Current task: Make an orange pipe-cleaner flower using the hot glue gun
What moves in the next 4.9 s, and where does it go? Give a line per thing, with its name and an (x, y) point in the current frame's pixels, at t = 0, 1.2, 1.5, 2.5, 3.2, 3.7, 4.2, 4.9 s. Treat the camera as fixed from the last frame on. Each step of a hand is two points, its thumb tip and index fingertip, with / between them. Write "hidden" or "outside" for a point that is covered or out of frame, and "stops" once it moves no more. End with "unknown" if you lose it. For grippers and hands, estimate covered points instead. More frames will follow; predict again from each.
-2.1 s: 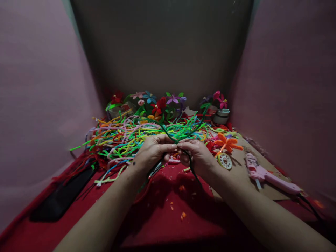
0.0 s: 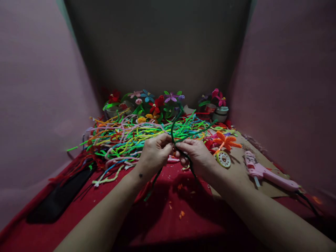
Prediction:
dark green pipe-cleaner pair: (174, 145) (177, 138) (181, 138) (151, 140) (160, 145) (161, 149) (174, 144) (175, 145)
left hand: (174, 145)/(176, 147) (168, 142)/(172, 135) (177, 146)/(179, 136) (149, 121)/(150, 127) (161, 129)/(161, 134) (147, 124)/(147, 127) (162, 133)/(163, 134) (176, 144)/(172, 150)
right hand: (176, 144)/(179, 150) (181, 137)/(185, 140) (181, 138)/(184, 142) (170, 167)/(166, 173) (172, 153)/(162, 156) (163, 156)/(166, 162) (173, 145)/(172, 151) (177, 147)/(176, 151)

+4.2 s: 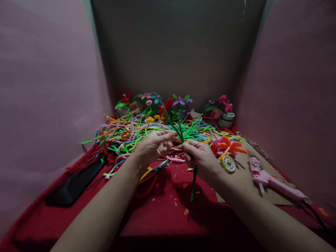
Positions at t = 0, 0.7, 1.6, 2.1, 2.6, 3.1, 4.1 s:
dark green pipe-cleaner pair: (183, 143) (184, 144) (182, 150) (187, 147) (185, 149) (182, 148) (165, 140)
left hand: (172, 132)/(173, 133) (185, 143)/(182, 149) (181, 152)/(180, 156) (184, 147)/(181, 152) (186, 148)/(181, 155) (184, 147)/(180, 151) (167, 138)/(164, 142)
right hand: (183, 144)/(181, 150) (186, 147)/(185, 151) (186, 153)/(186, 163) (191, 151)/(191, 161) (187, 154)/(189, 164) (183, 151)/(183, 158) (176, 160)/(177, 170)

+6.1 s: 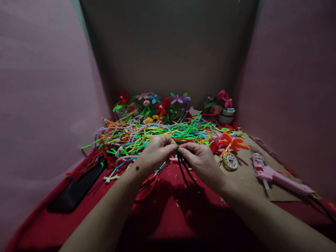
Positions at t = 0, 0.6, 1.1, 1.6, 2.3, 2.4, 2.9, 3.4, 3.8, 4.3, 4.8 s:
dark green pipe-cleaner pair: (180, 154) (179, 152) (186, 162) (185, 164) (180, 159) (181, 159) (179, 154) (176, 148) stops
left hand: (178, 147)/(176, 151) (175, 148)/(175, 149) (179, 144)/(177, 144) (178, 141)/(174, 148) (176, 140)/(172, 146) (179, 141)/(174, 146) (179, 140)/(172, 146) (182, 143)/(176, 151) (181, 142)/(173, 151) (166, 133)/(161, 134) (166, 132)/(164, 127)
right hand: (178, 149)/(176, 157) (178, 150)/(178, 160) (177, 151)/(179, 163) (177, 158)/(176, 164) (176, 162)/(176, 167) (177, 161)/(178, 167) (178, 159)/(176, 164) (180, 157)/(178, 162) (182, 154)/(180, 160) (181, 156)/(179, 161) (182, 156)/(180, 162)

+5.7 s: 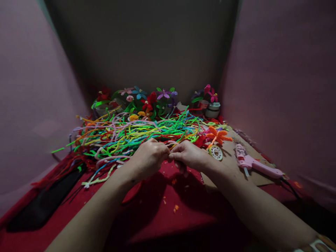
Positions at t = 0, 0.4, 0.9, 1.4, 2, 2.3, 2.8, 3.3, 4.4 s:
dark green pipe-cleaner pair: (171, 154) (170, 142) (168, 140) (169, 146) (174, 149) (169, 143) (173, 146) (171, 146) (164, 140)
left hand: (167, 154)/(166, 161) (163, 146)/(164, 151) (165, 144)/(167, 148) (166, 144)/(169, 147) (171, 150)/(172, 156) (166, 141)/(168, 143) (170, 147)/(168, 153) (166, 150)/(169, 152) (170, 142)/(171, 143)
right hand: (168, 158)/(172, 164) (177, 132)/(175, 144) (172, 140)/(174, 146) (174, 145)/(175, 146) (174, 144)/(175, 146) (172, 145)/(174, 144) (174, 146)/(171, 148) (173, 150)/(168, 146) (168, 152)/(167, 155)

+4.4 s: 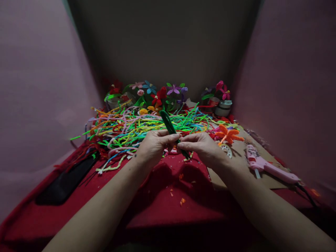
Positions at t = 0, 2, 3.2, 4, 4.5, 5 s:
dark green pipe-cleaner pair: (174, 134) (214, 124) (200, 142) stops
left hand: (179, 137)/(180, 138) (164, 129)/(165, 133) (136, 118)/(138, 116) (158, 137)/(160, 139) (160, 142)/(160, 142) (163, 140)/(163, 125)
right hand: (178, 146)/(177, 149) (210, 128)/(210, 122) (169, 159)/(167, 163) (159, 169)/(158, 172) (177, 113)/(174, 114) (172, 113)/(170, 115)

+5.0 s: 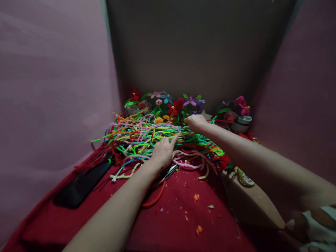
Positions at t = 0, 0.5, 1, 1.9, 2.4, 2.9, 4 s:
dark green pipe cleaner: hidden (224, 83) (204, 129) (167, 141) (165, 140) (171, 137) (189, 141)
dark green pipe cleaner: hidden hidden hidden hidden (201, 115) (203, 119) (192, 141)
left hand: (178, 151)/(179, 135) (178, 152)/(177, 140) (190, 142)/(189, 134) (172, 135)/(172, 138) (170, 136)/(170, 138) (173, 132)/(176, 130) (186, 139)/(184, 137)
right hand: (189, 125)/(186, 126) (228, 77)/(224, 77) (211, 125)/(215, 124) (192, 131)/(189, 130) (203, 113)/(200, 113) (204, 115)/(198, 112) (193, 145)/(196, 142)

